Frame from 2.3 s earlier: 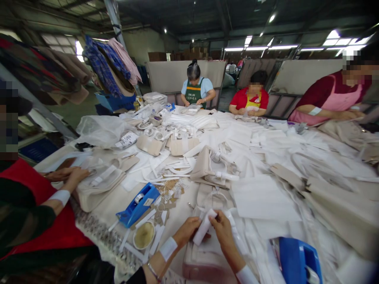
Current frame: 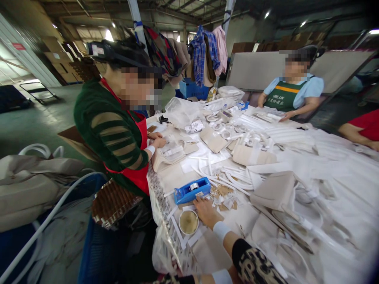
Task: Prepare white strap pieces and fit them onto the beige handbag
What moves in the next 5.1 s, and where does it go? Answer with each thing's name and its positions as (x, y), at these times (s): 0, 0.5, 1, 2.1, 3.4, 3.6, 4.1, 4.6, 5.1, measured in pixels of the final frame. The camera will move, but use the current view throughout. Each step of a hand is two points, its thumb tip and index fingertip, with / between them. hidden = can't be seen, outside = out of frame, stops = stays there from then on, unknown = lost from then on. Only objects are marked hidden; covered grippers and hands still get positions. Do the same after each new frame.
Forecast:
white foam strap wrap: hidden hidden (262, 279) (261, 265) (262, 276) (260, 275) (259, 278) (256, 280) (256, 275)
strip of clear tape: hidden hidden (256, 220) (267, 276) hidden hidden hidden hidden hidden
right hand: (199, 205)/(194, 205) (199, 205)/(196, 205) (264, 235)/(265, 239) (263, 266)/(271, 279) (272, 273)/(268, 263) (268, 273)/(260, 255) (265, 268)/(259, 262) (264, 267)/(264, 279) (266, 274)/(262, 275)

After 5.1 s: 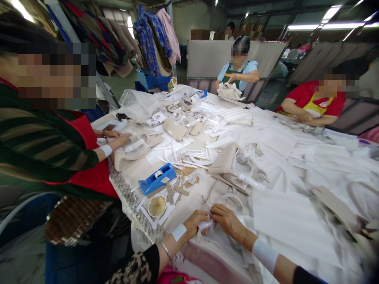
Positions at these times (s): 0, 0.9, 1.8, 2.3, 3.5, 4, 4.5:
beige handbag: (210, 257) (222, 269) outside (221, 269) (211, 267) (208, 266) (209, 261)
white foam strap wrap: (205, 224) (219, 218) (223, 224) (220, 219) (217, 217) stops
strip of clear tape: hidden hidden outside outside (219, 227) (217, 218) hidden
left hand: (210, 221)/(212, 224) (219, 221)/(218, 225) (223, 225)/(216, 216) (219, 222)/(213, 215) (214, 221)/(214, 219) (216, 222)/(217, 218) (218, 222)/(217, 215)
right hand: (211, 220)/(210, 223) outside outside outside (219, 232)/(219, 229) (217, 218)/(216, 216) (215, 217)/(216, 210)

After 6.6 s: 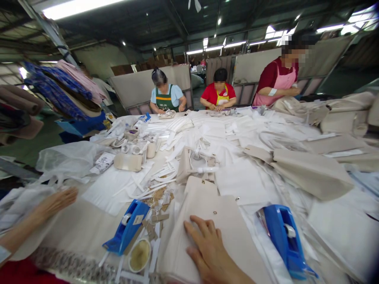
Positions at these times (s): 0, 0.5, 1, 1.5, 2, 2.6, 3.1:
beige handbag: (210, 237) (203, 245) (205, 247) (207, 243) (205, 245) stops
right hand: (191, 248)/(185, 223) (228, 232)/(233, 222) (223, 230)/(224, 223) (223, 221)/(225, 219) (207, 229)/(202, 216) (209, 227)/(203, 217) (211, 226)/(206, 230)

